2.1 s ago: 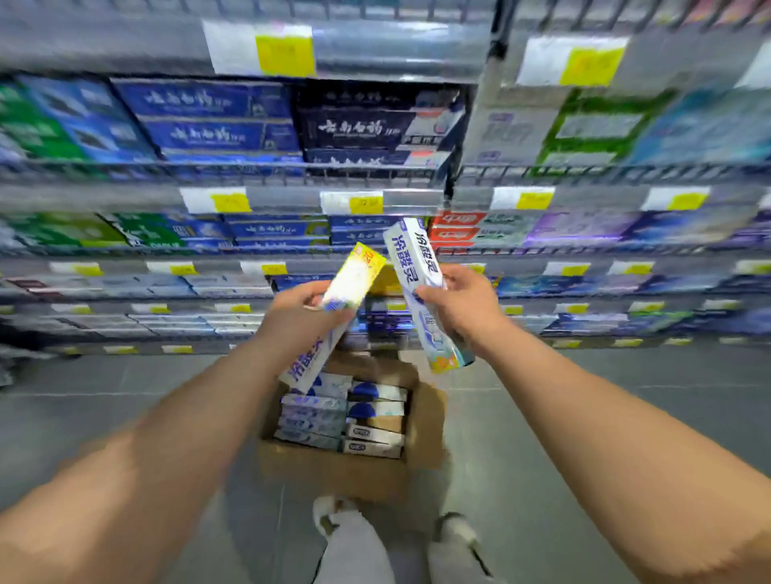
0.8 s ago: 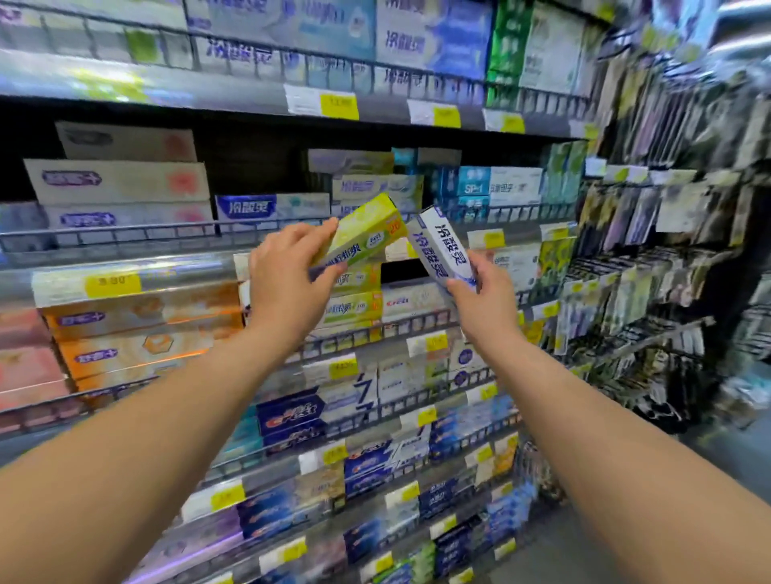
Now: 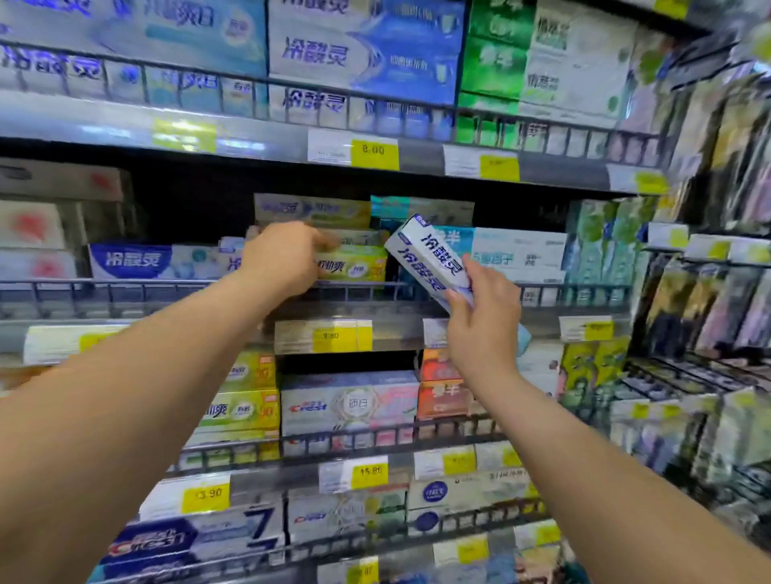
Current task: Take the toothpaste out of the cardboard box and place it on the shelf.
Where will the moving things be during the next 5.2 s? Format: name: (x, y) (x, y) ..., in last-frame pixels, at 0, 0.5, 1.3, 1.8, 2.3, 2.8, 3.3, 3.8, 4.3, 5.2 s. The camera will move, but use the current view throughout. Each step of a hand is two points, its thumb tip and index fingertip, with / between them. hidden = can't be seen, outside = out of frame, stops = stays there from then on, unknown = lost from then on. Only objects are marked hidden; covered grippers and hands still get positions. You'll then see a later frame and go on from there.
yellow-green and white toothpaste box: (323, 261) (331, 275) hidden hidden hidden hidden hidden hidden hidden hidden
white and teal toothpaste box: (455, 283) (420, 273) (324, 275) (331, 282) stops
left hand: (320, 264)/(337, 235) (312, 244)/(308, 226) (200, 266)/(203, 243) (130, 460)/(141, 421) unknown
right hand: (455, 286)/(463, 256) (415, 282)/(415, 245) (314, 248)/(318, 234) (231, 459)/(240, 411) unknown

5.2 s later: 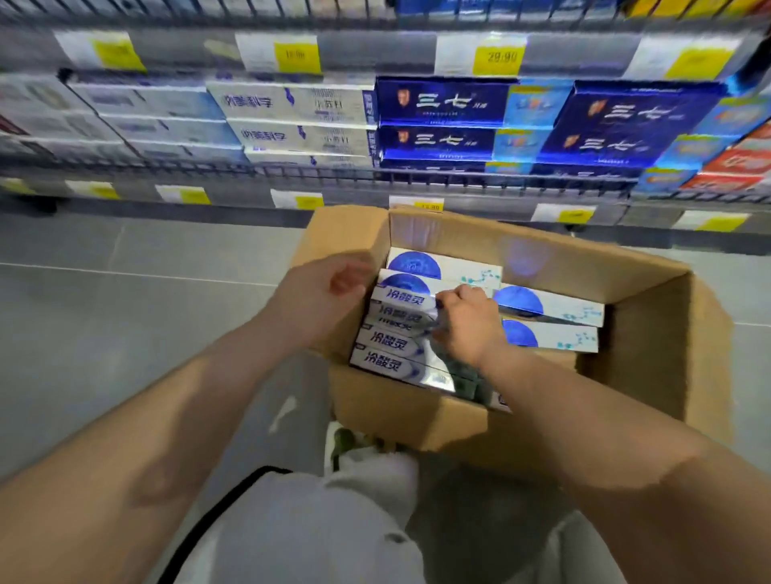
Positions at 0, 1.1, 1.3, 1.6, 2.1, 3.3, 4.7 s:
white and teal toothpaste box: (416, 325) (422, 331) (444, 319) (494, 276) hidden hidden hidden
white and teal toothpaste box: (431, 305) (571, 330) (585, 321) (664, 268) hidden hidden hidden
left hand: (360, 284)/(369, 261) (451, 360)/(460, 332) (474, 344)/(473, 319) (538, 263)/(537, 242) unknown
right hand: (433, 332)/(439, 304) (560, 349)/(571, 335) (570, 339)/(582, 324) (642, 286)/(655, 273) unknown

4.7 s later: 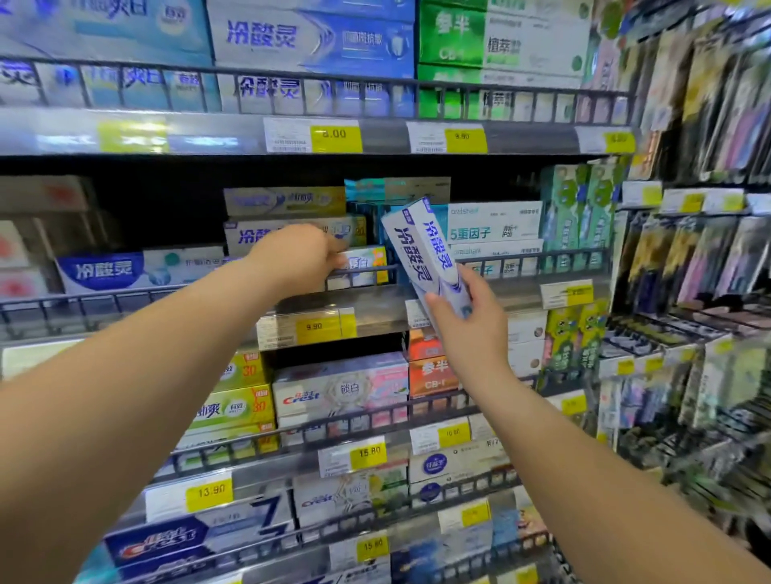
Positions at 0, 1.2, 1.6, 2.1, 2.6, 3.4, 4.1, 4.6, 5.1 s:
white and teal toothpaste box: (434, 271) (310, 239) (301, 239) stops
left hand: (343, 253)/(345, 240) (212, 254)/(206, 223) (201, 270)/(199, 243) outside unknown
right hand: (431, 291)/(441, 263) (281, 237)/(284, 218) (273, 251)/(286, 219) (91, 537)/(97, 469) unknown

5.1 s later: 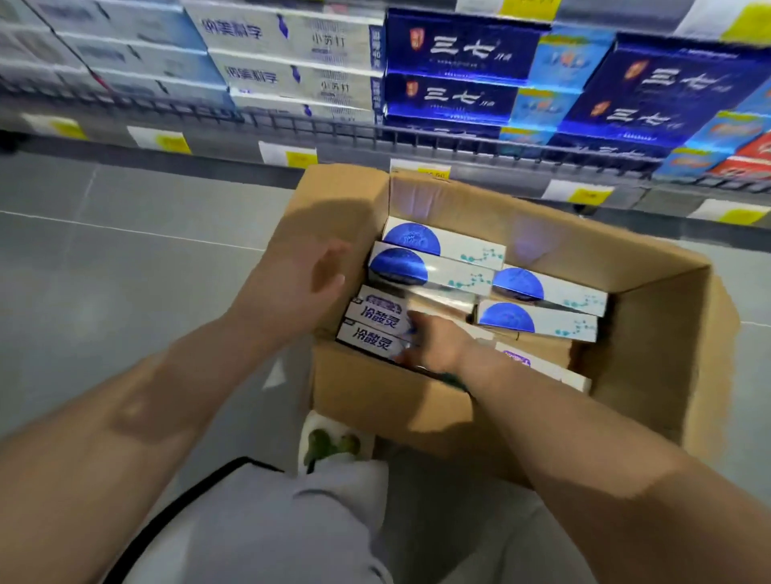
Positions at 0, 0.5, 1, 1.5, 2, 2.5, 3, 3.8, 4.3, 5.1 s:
white and teal toothpaste box: (410, 326) (467, 309) (556, 315) (581, 312) hidden hidden hidden hidden hidden hidden
white and teal toothpaste box: (395, 350) (395, 350) (408, 351) (423, 316) hidden hidden hidden hidden hidden hidden
left hand: (342, 273)/(346, 243) (391, 281)/(398, 253) (405, 359)/(425, 329) (424, 333)/(434, 307) unknown
right hand: (384, 354)/(395, 332) (448, 324)/(462, 319) (524, 329)/(524, 313) (536, 328)/(546, 310) unknown

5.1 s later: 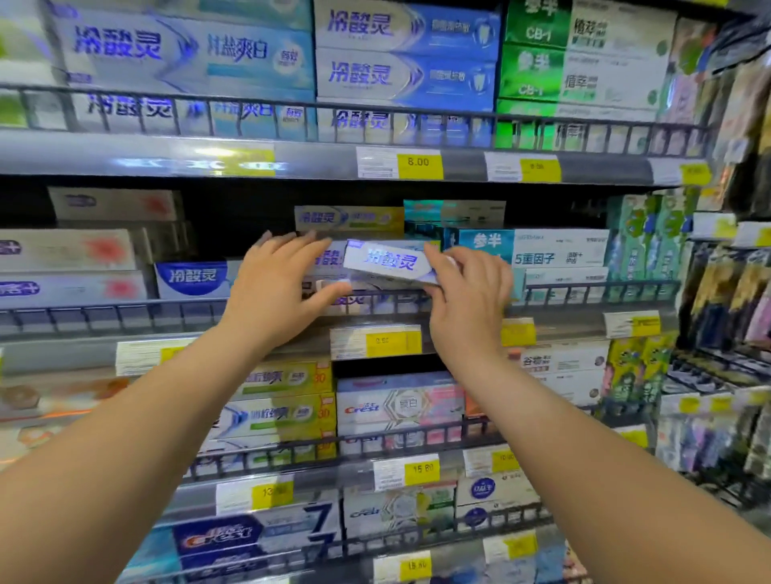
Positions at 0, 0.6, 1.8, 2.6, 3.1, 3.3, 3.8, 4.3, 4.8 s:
white and teal toothpaste box: (424, 267) (372, 259) hidden hidden hidden hidden hidden hidden hidden
left hand: (348, 280)/(327, 239) (297, 296)/(280, 260) unknown
right hand: (437, 287)/(431, 249) (359, 265)/(374, 226) unknown

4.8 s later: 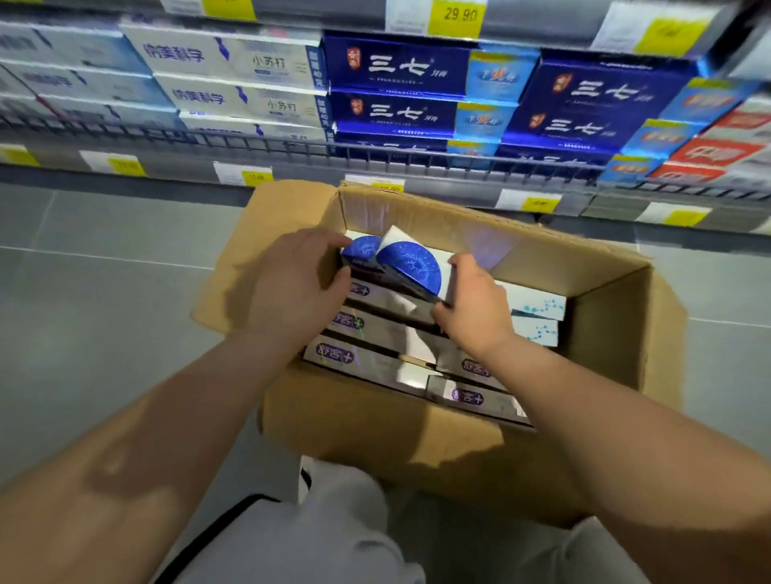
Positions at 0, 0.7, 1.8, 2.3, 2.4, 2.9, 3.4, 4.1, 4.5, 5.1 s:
white toothpaste box with blue circle: (428, 275) (524, 289) hidden hidden hidden hidden hidden hidden hidden hidden
white toothpaste box with blue circle: (361, 249) (396, 266) hidden hidden hidden hidden hidden hidden hidden hidden
left hand: (346, 267)/(345, 239) (399, 279)/(406, 251) unknown
right hand: (439, 304)/(449, 270) (510, 320)/(543, 293) unknown

